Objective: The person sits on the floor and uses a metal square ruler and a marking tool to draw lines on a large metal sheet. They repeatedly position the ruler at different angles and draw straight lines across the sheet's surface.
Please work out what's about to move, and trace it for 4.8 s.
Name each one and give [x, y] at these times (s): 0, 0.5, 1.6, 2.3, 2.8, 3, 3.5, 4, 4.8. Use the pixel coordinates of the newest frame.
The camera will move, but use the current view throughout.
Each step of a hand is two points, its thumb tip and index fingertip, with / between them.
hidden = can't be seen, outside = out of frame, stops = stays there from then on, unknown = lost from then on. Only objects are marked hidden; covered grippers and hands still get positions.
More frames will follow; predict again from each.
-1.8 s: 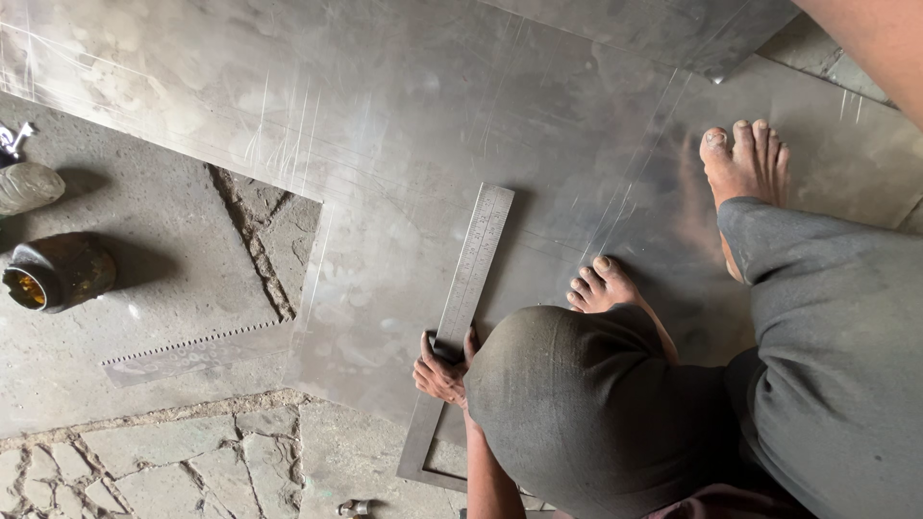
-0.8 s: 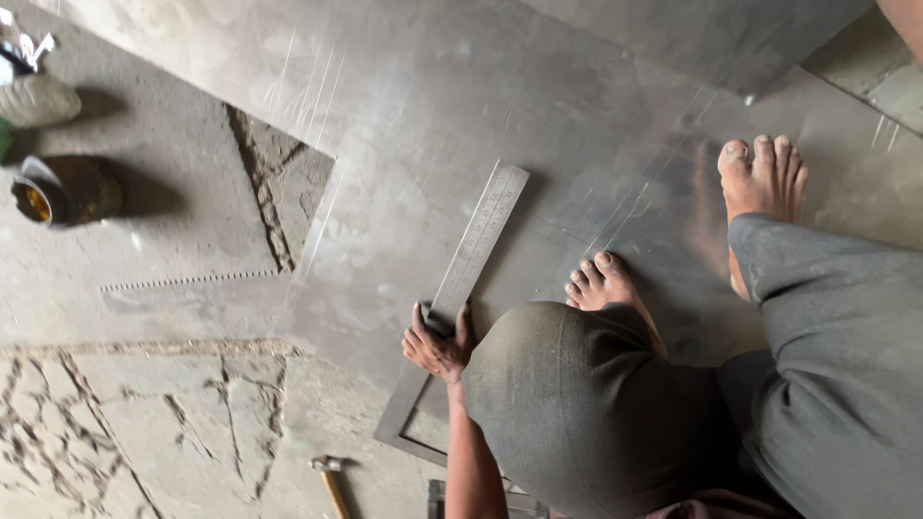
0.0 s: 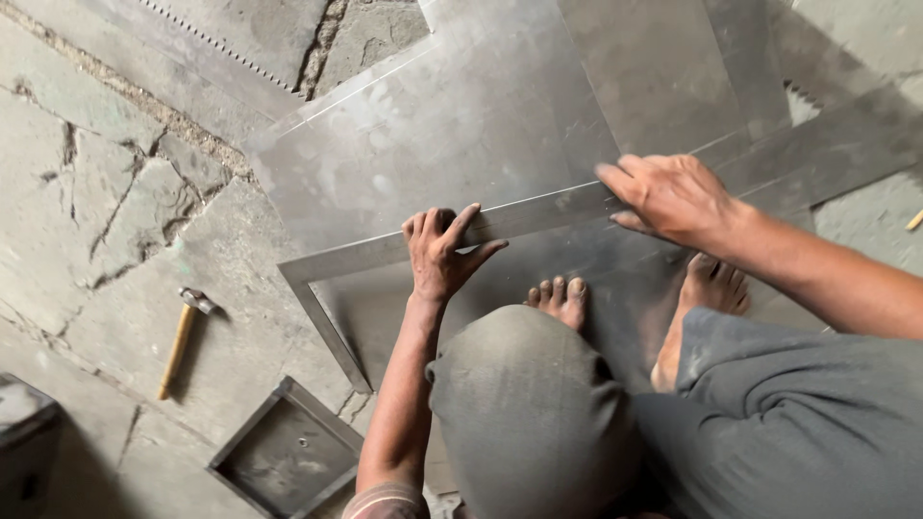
L-shaped metal square ruler: [498, 223] [485, 227] [450, 50] [461, 51] stops
small marking tool: hidden hidden [695, 64] [671, 53] [662, 56] [647, 36] outside outside outside
left hand: [498, 244]/[472, 207] [412, 223]/[426, 218] [470, 64]/[448, 21] [472, 71]/[454, 21] [470, 74]/[451, 23] [469, 76]/[451, 24] [468, 80]/[451, 27] stops
right hand: [616, 226]/[615, 174] [658, 245]/[665, 199] [700, 76]/[692, 53] [676, 61]/[660, 48] [669, 61]/[659, 51] [653, 32]/[650, 36] outside outside outside

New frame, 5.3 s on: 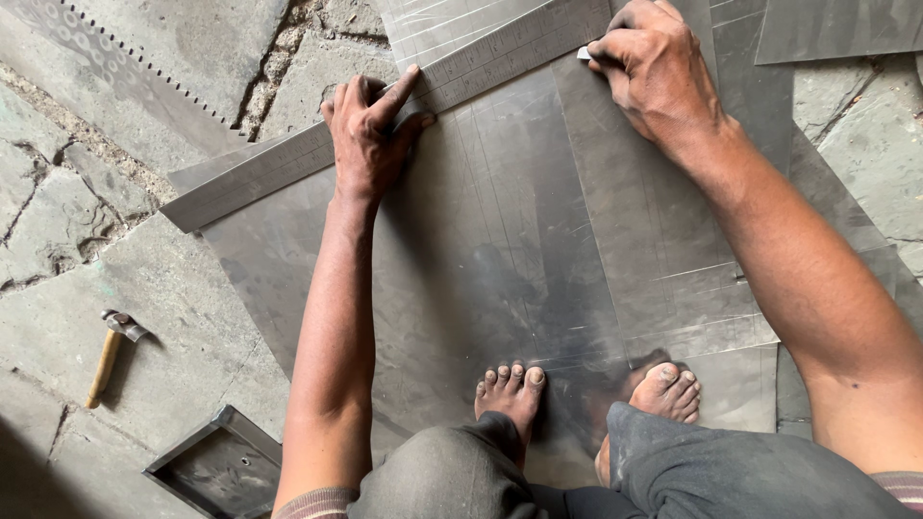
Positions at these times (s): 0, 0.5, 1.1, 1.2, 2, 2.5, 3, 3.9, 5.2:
L-shaped metal square ruler: [427, 91] [428, 92] [426, 91] [425, 89] [498, 258] [497, 266] [499, 265] [498, 263] [455, 236]
small marking tool: [586, 53] [595, 94] [594, 83] [576, 151] [675, 285] [657, 277] [634, 259] [636, 284] [860, 298]
L-shaped cut metal sheet: [646, 195] [646, 195] [646, 195] [646, 195] [646, 195] [646, 195] [646, 195] [646, 195] [655, 153]
left hand: [431, 124]/[413, 68] [429, 123]/[414, 66] [431, 123]/[416, 69] [429, 120]/[414, 66] [497, 280]/[489, 243] [497, 284]/[492, 249] [498, 282]/[493, 249] [497, 278]/[493, 247] [443, 271]/[420, 239]
right hand: [596, 56]/[600, 62] [600, 92]/[601, 85] [600, 96]/[587, 95] [604, 150]/[588, 148] [675, 294]/[680, 279] [661, 283]/[663, 271] [640, 267]/[642, 261] [638, 283]/[638, 273] [802, 288]/[883, 280]

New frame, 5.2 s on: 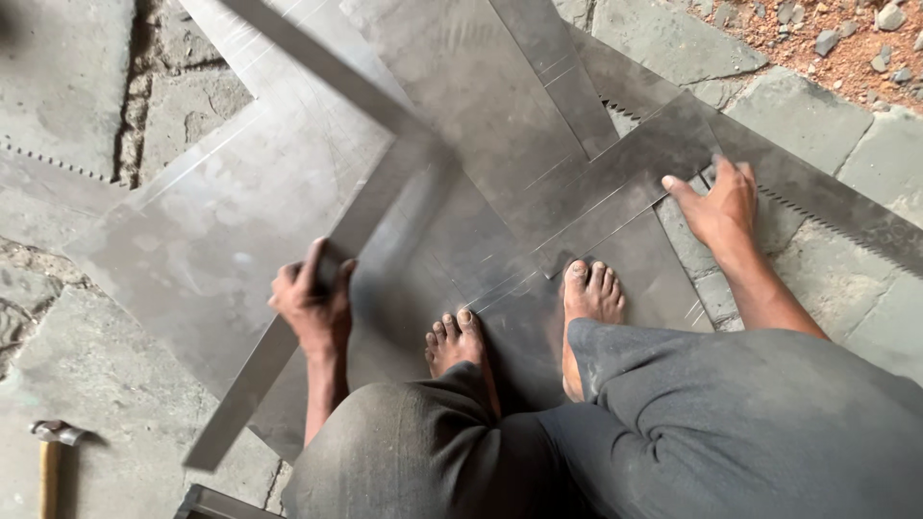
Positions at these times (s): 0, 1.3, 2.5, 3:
L-shaped metal square ruler: [353, 231] [259, 245] [309, 203] [432, 212]
small marking tool: [710, 174] [739, 158] hidden hidden
L-shaped cut metal sheet: [490, 108] [502, 98] [463, 123] [494, 149]
left hand: [355, 266]/[321, 241] [276, 283]/[240, 270] [264, 204]/[267, 197] [394, 227]/[407, 242]
right hand: [665, 184]/[720, 155] [692, 157]/[710, 147] [585, 194]/[578, 96] [653, 226]/[662, 181]

